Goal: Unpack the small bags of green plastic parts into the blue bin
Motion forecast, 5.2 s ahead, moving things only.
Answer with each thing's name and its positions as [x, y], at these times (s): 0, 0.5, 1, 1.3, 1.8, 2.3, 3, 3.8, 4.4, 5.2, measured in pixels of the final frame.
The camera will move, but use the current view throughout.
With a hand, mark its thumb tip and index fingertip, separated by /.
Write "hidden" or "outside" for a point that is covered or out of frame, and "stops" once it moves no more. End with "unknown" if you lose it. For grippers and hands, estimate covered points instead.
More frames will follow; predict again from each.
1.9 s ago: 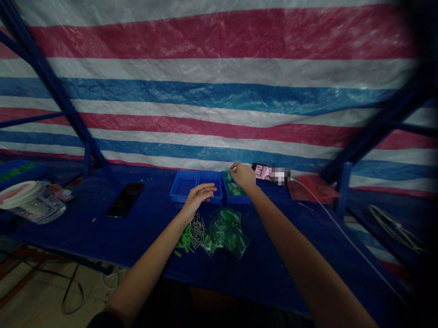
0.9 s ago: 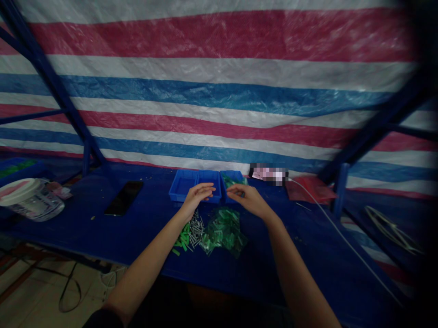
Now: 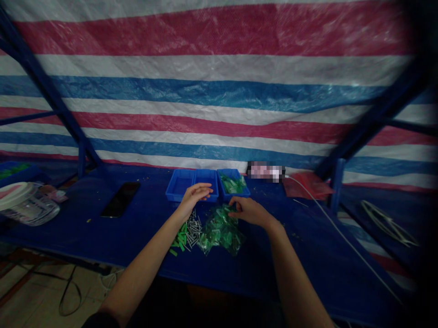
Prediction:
small clear bag of green parts: [226, 214] [233, 201] [223, 187] [220, 188] [217, 190] [218, 191] [216, 196] [233, 164] [230, 178] [227, 177]
right hand: [230, 214]/[230, 208] [238, 198]/[240, 200] [232, 187]/[233, 190] [228, 189]/[229, 192] [228, 190]/[224, 189] [224, 191]/[226, 186] [222, 193]/[223, 193] [236, 164]/[238, 164] [227, 176]/[231, 174] [225, 169]/[231, 169]

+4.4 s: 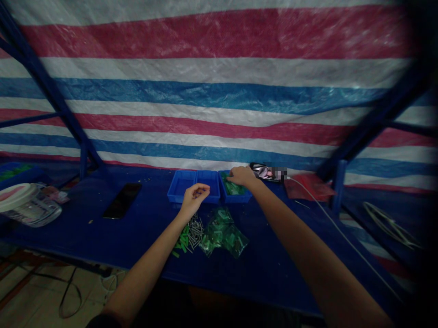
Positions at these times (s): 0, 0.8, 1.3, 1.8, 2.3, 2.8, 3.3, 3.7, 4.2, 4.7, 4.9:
small clear bag of green parts: [222, 219] [222, 219] [222, 219] [222, 219] [222, 219] [222, 219] [222, 219] [226, 217] [232, 177] [222, 182] [219, 185]
left hand: [210, 190]/[210, 188] [210, 191]/[211, 189] [209, 190]/[210, 188] [211, 192]/[211, 190] [180, 181]/[174, 173] [178, 180]/[173, 173] [175, 179]/[172, 174] [178, 179]/[176, 174] [202, 187]/[203, 186] [207, 188]/[207, 186] [209, 189]/[208, 186]
right hand: [229, 177]/[232, 176] [227, 170]/[232, 170] [217, 174]/[228, 177] [219, 180]/[224, 175] [244, 191]/[245, 187] [240, 205]/[239, 203] [225, 216]/[226, 206] [228, 216]/[234, 213] [230, 178]/[229, 178] [219, 187]/[222, 189] [217, 190]/[222, 192]

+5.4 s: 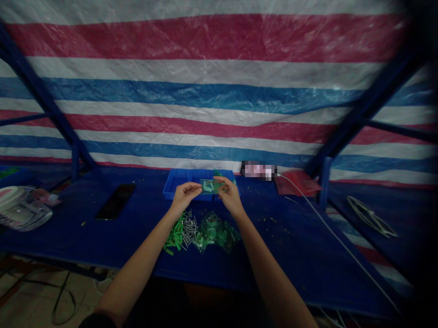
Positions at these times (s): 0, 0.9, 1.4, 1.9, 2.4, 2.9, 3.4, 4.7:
small clear bag of green parts: [210, 186] [211, 186] [238, 171] [235, 169] [227, 182] [227, 185] [227, 185] hidden
small clear bag of green parts: [210, 222] [210, 222] [210, 222] [210, 222] [210, 222] [210, 222] [211, 221] [211, 206]
right hand: [214, 186]/[213, 178] [217, 182]/[217, 183] [242, 176]/[243, 174] [240, 172]/[240, 172] [229, 174]/[228, 175] [213, 206]/[210, 202] [212, 216]/[209, 211] [218, 199]/[216, 201]

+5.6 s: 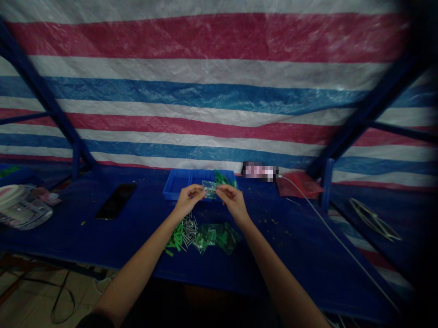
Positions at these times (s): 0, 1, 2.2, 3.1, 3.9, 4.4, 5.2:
small clear bag of green parts: [210, 190] [208, 191] [236, 173] [226, 181] [225, 181] hidden hidden
small clear bag of green parts: [213, 233] [213, 233] [213, 233] [213, 233] [211, 232] [213, 201] [211, 190]
left hand: [207, 191]/[206, 190] [203, 190]/[203, 186] [217, 226]/[219, 216] [216, 233]/[215, 224] [213, 228]/[212, 226] [209, 196]/[205, 196] [205, 189]/[203, 190]
right hand: [216, 190]/[215, 188] [217, 192]/[212, 189] [242, 173]/[241, 170] [222, 172]/[232, 178] [220, 171]/[224, 172] [222, 188]/[218, 190] [218, 188]/[218, 193]

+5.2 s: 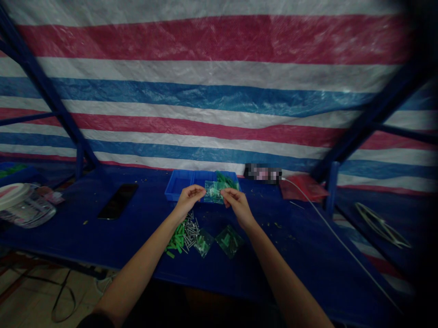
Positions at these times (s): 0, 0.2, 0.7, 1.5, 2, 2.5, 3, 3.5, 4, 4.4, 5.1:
small clear bag of green parts: [214, 192] [214, 191] [213, 190] [222, 184] [240, 171] [230, 182] [229, 185] [229, 185] [229, 185] hidden hidden
small clear bag of green parts: [229, 241] [229, 241] [229, 241] [229, 241] [229, 241] [229, 241] [229, 241] [228, 241] [229, 234] [224, 207] [222, 191]
right hand: [220, 190]/[221, 195] [220, 192]/[220, 193] [221, 192]/[217, 186] [230, 187]/[230, 182] [245, 172]/[243, 169] [235, 176]/[233, 175] [247, 183]/[245, 182] [233, 247]/[226, 233] [233, 236]/[225, 215] [228, 208]/[223, 192] [225, 191]/[226, 187]

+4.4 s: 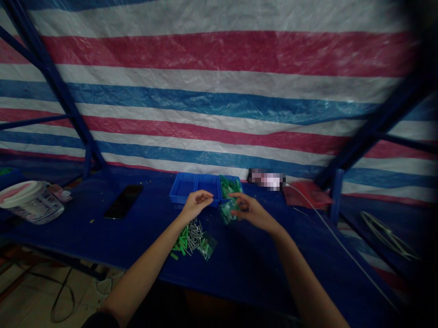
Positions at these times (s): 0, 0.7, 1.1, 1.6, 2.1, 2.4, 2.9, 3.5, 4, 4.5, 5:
small clear bag of green parts: [229, 210] [226, 195] [223, 196] [219, 197] [218, 192] [217, 194] [218, 200] [252, 179] [243, 180] [237, 184] [233, 188]
right hand: [231, 212]/[227, 196] [230, 195]/[230, 191] [227, 197]/[228, 192] [225, 201]/[225, 199] [226, 198]/[227, 190] [222, 201]/[222, 198] [221, 200]/[222, 202] [259, 176]/[260, 182] [247, 173]/[249, 176] [238, 177]/[241, 177] [237, 180]/[239, 181]

